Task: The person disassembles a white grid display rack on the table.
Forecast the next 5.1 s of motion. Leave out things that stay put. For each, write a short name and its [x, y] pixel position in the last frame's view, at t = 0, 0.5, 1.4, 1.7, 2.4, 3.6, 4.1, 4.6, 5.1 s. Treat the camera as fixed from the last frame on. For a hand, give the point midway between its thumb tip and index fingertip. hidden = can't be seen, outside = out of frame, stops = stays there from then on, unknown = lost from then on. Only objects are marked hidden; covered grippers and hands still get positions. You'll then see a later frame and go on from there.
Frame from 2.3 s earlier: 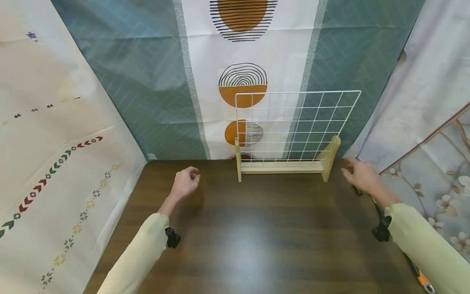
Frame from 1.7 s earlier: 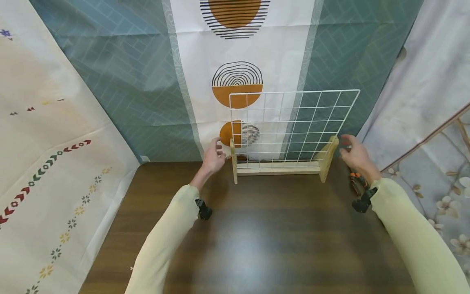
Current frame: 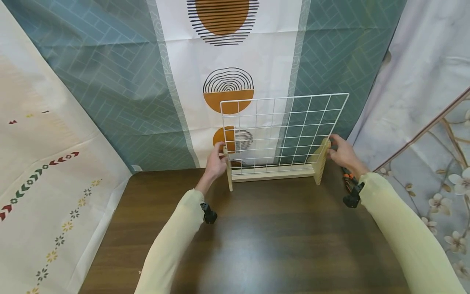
white wire grid panel: [278, 136] [277, 138] [274, 143] [273, 145] [271, 147] [266, 152] [264, 154] [262, 156] [260, 158]
wooden rack stand: [273, 172] [272, 174] [270, 180] [268, 182] [267, 185] [263, 189] [262, 191] [261, 193] [260, 195]
left hand: [223, 152] [222, 154] [218, 161] [217, 163] [215, 166] [209, 173] [207, 176] [205, 179] [203, 181]
right hand: [326, 144] [325, 145] [323, 149] [322, 150] [320, 151] [316, 154] [315, 155] stops

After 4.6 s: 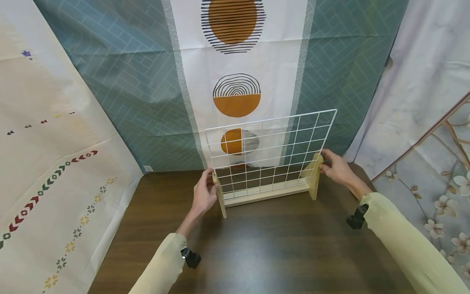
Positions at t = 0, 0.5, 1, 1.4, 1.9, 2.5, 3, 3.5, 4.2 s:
white wire grid panel: [268, 158] [266, 159] [264, 161] [263, 163] [262, 164] [259, 166] [256, 168] stops
wooden rack stand: [267, 193] [265, 195] [264, 196] [263, 198] [262, 200] [261, 202] [259, 203] stops
left hand: [213, 178] [212, 180] [210, 183] [208, 185] [206, 187] [204, 190] [201, 193] stops
right hand: [318, 159] [317, 159] [315, 160] [314, 161] [312, 161] [310, 163] [308, 164] [308, 165] [264, 185]

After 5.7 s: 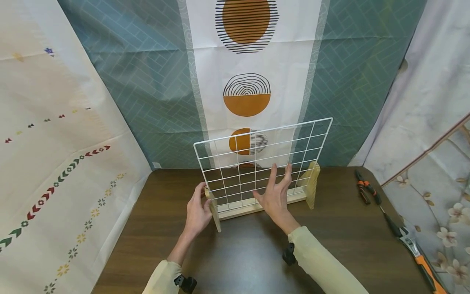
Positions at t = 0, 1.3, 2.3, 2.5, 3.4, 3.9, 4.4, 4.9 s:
white wire grid panel: [262, 168] [264, 166] [262, 153] [263, 150] [260, 140] [260, 133] [261, 126] [261, 119]
right hand: [260, 178] [260, 177] [260, 165] [260, 163] [259, 156] [259, 151] [260, 146] [260, 140]

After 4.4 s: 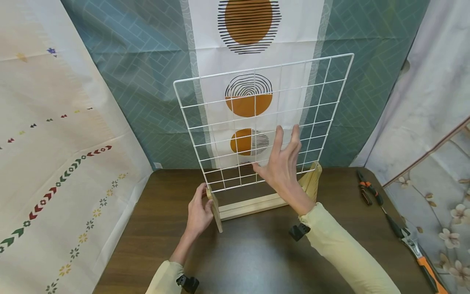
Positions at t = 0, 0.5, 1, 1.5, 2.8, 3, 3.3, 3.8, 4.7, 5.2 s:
white wire grid panel: [263, 127] [263, 120] [273, 124] [286, 138] [300, 152] [301, 154] [302, 155] [302, 157] stops
wooden rack stand: [264, 203] [264, 203] [265, 204] [265, 203] [260, 203] [259, 203] [258, 204] [257, 204] [253, 204] [251, 203]
left hand: [207, 193] [207, 193] [207, 193] [207, 194] [204, 197] [203, 199] [202, 201] [201, 203] [198, 207] [196, 209]
right hand: [262, 146] [262, 140] [270, 143] [281, 153] [291, 167] [293, 168] [293, 169] [294, 171] stops

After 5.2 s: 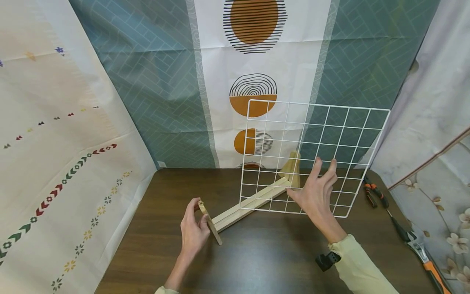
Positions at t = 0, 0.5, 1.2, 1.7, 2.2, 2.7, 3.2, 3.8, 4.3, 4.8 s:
white wire grid panel: [306, 161] [305, 161] [304, 164] [303, 164] [303, 165] [303, 167] [301, 168] [300, 169] [299, 170] [298, 173]
wooden rack stand: [254, 203] [251, 203] [248, 201] [246, 201] [245, 200] [242, 201] [240, 201] [236, 202] [234, 202] [231, 203]
left hand: [200, 208] [198, 210] [196, 213] [195, 215] [195, 218] [194, 221] [192, 225] [191, 228] [190, 230] [190, 233]
right hand: [300, 174] [299, 175] [297, 176] [297, 177] [297, 178] [297, 180] [296, 181] [295, 181] stops

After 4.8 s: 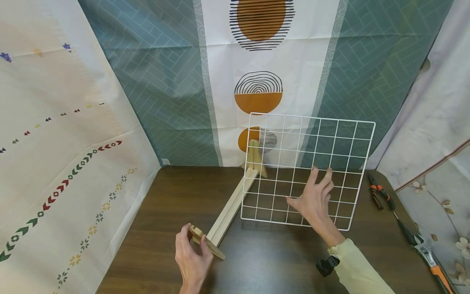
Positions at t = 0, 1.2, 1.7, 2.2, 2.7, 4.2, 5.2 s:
white wire grid panel: [303, 172] [300, 177] [299, 178] [297, 179] [296, 180] [295, 186] [291, 198]
wooden rack stand: [235, 202] [229, 203] [227, 202] [225, 202] [222, 202] stops
right hand: [298, 184] [297, 187] [296, 188] [295, 189] [294, 189] [292, 194] [288, 203]

